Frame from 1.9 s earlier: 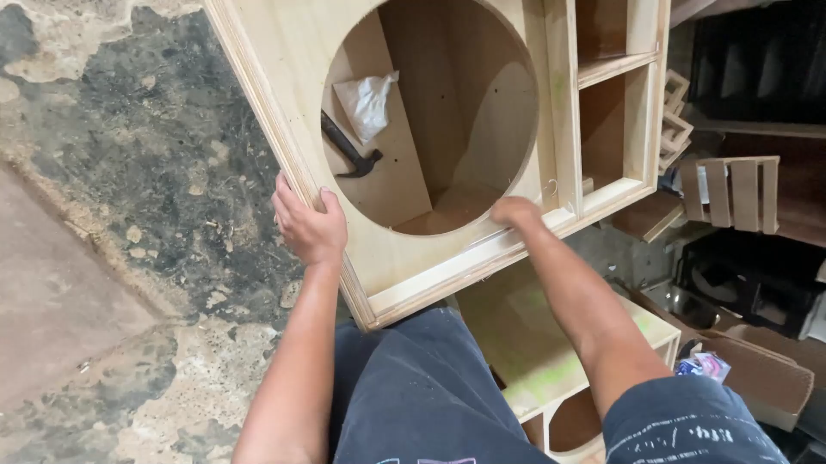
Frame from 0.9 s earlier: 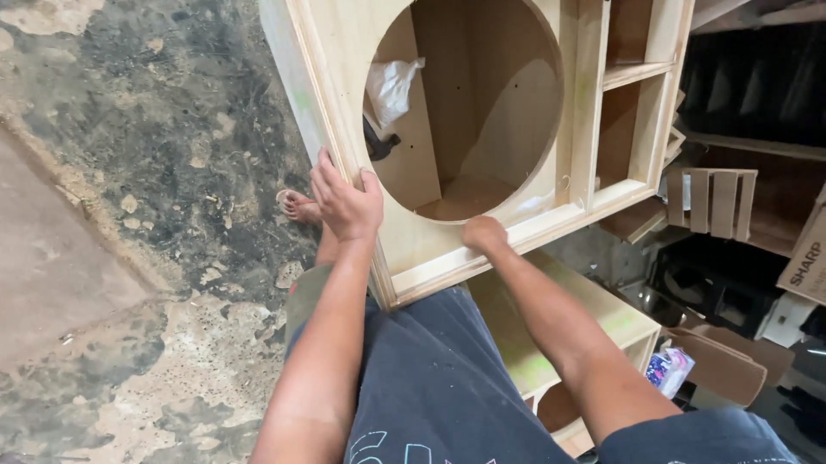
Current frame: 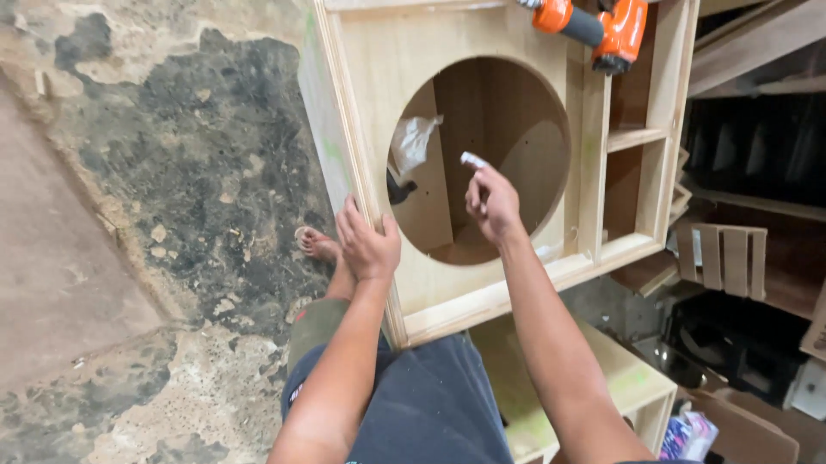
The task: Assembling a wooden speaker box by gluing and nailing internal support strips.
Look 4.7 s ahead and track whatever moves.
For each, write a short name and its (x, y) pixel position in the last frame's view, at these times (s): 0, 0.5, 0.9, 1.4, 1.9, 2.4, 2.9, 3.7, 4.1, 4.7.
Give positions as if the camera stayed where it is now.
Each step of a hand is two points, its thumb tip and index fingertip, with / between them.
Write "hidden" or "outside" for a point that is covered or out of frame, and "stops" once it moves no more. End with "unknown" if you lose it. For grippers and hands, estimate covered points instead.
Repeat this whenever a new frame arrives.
left hand: (385, 219)/(351, 196) (383, 224)/(352, 199) (379, 223)/(347, 201) (361, 230)/(345, 203) (385, 225)/(353, 199) stops
right hand: (476, 175)/(462, 160) (460, 50)/(481, 29) (362, 24)/(396, 26) outside/(377, 1) (540, 199)/(563, 198) (549, 225)/(574, 229) (602, 283)/(583, 253) (552, 302)/(548, 264) (394, 357)/(407, 312) (403, 350)/(411, 313)

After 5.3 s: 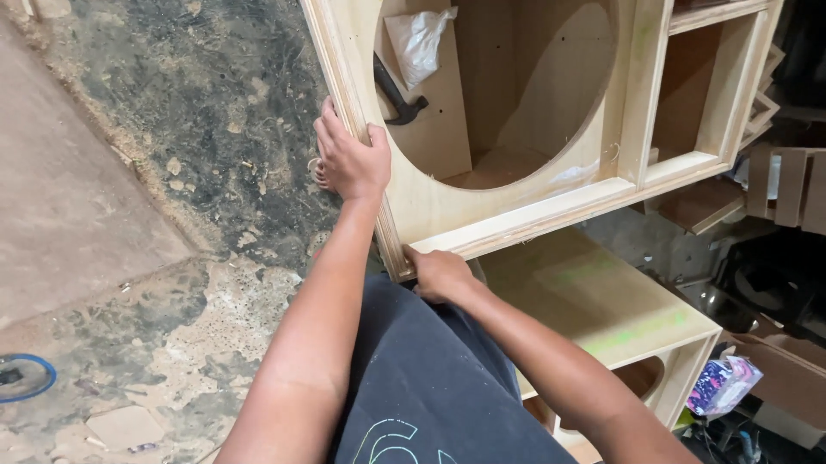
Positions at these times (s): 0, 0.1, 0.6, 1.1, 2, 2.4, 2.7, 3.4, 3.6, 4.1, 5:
right hand: (416, 288)/(402, 249) (421, 280)/(405, 250) (596, 183)/(604, 182) (512, 214)/(518, 212) (422, 252)/(407, 244) (433, 261)/(410, 267) (419, 251)/(418, 259) (578, 181)/(577, 190) (612, 171)/(616, 178) (539, 220)/(538, 219) (410, 253)/(419, 261)

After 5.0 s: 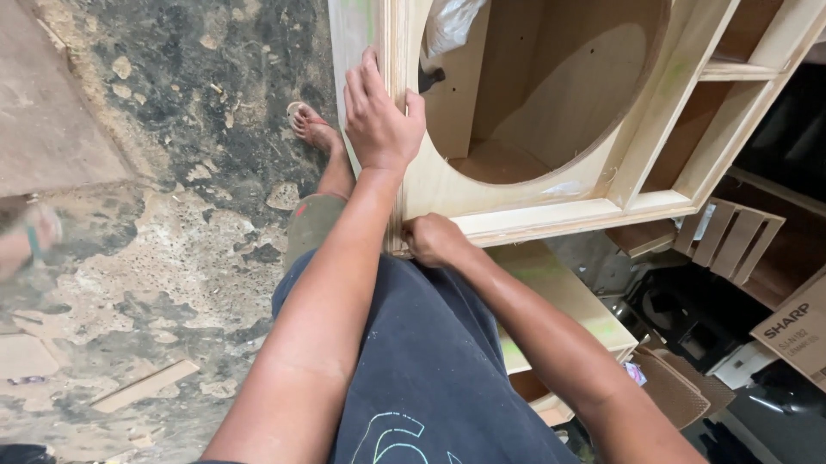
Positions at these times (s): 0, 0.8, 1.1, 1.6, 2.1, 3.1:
left hand: (404, 96)/(371, 50) (406, 97)/(368, 50) (403, 94)/(373, 52) (415, 119)/(374, 71) (420, 255)/(389, 232) (411, 250)/(381, 238)
right hand: (408, 236)/(415, 245) (417, 239)/(416, 242) (429, 256)/(398, 257) (436, 247)/(438, 206) (442, 244)/(440, 213) (438, 244)/(441, 226)

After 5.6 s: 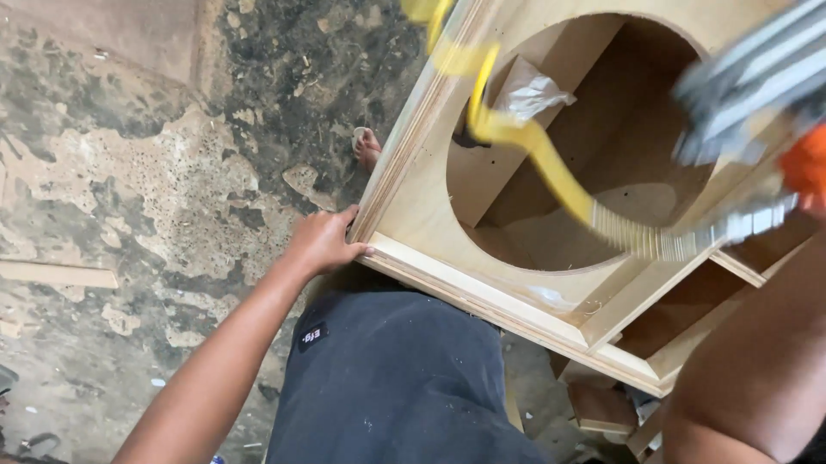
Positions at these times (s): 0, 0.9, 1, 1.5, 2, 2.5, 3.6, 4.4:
orange pneumatic nail gun with yellow hose: (781, 135) (468, 231) (462, 240) (435, 227) (430, 221) (428, 221) (424, 222) (445, 242)
right hand: outside/(823, 114) (465, 242)/(465, 240) (457, 253)/(459, 249) (428, 237)/(428, 235) (425, 232)/(427, 235) (424, 226)/(428, 231) (419, 227)/(423, 231) (442, 240)/(445, 243)

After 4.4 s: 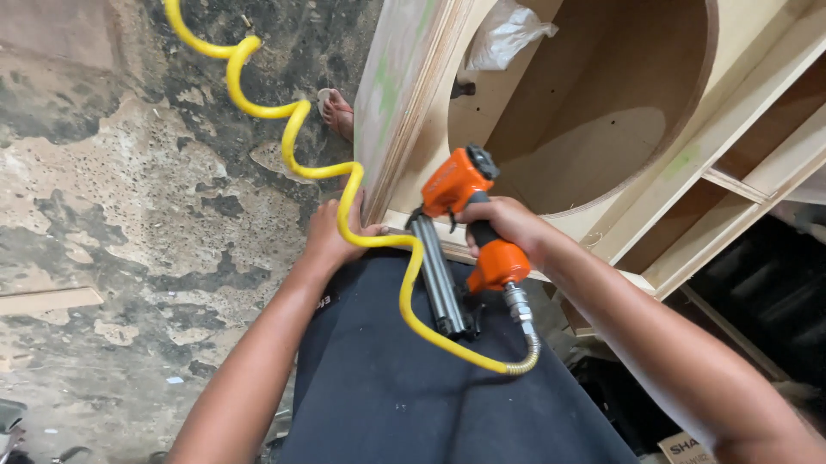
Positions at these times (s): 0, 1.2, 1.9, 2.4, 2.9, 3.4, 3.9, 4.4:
orange pneumatic nail gun with yellow hose: (465, 223) (777, 316) (686, 304) (667, 280) (665, 279) (669, 274) (655, 255) (642, 257)
left hand: (383, 229)/(364, 194) (588, 287)/(585, 280) (596, 283)/(584, 275) (592, 280)/(581, 272) (590, 281)/(581, 271) stops
right hand: (460, 220)/(460, 220) (786, 332)/(769, 304) (678, 325)/(677, 320) (664, 297)/(660, 293) (660, 295)/(659, 295) (666, 290)/(663, 290) (646, 268)/(645, 270) (637, 268)/(632, 269)

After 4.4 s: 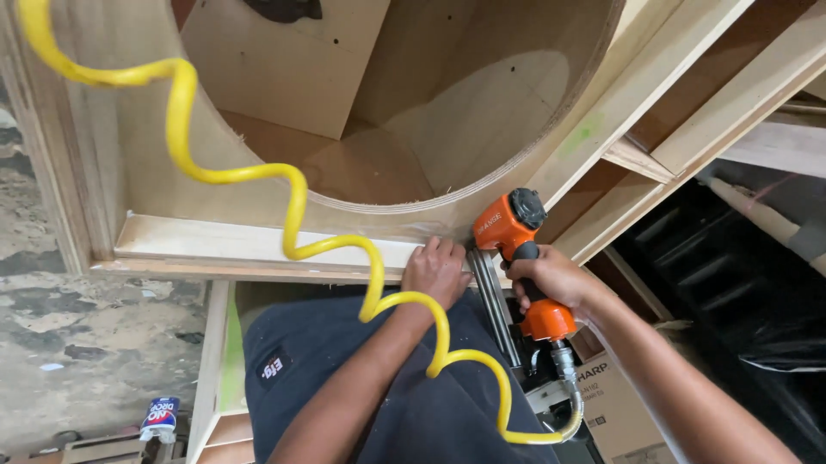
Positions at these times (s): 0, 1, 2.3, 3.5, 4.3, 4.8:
orange pneumatic nail gun with yellow hose: (516, 262) (432, 241) (419, 235) (309, 223) (328, 211) (301, 209)
left hand: (468, 278)/(457, 260) (313, 263)/(316, 252) (312, 268)/(316, 255) (189, 282)/(186, 251) stops
right hand: (508, 278)/(504, 277) (435, 273)/(435, 269) (428, 258)/(433, 259) (318, 254)/(337, 259) (339, 242)/(351, 245) (325, 234)/(325, 232)

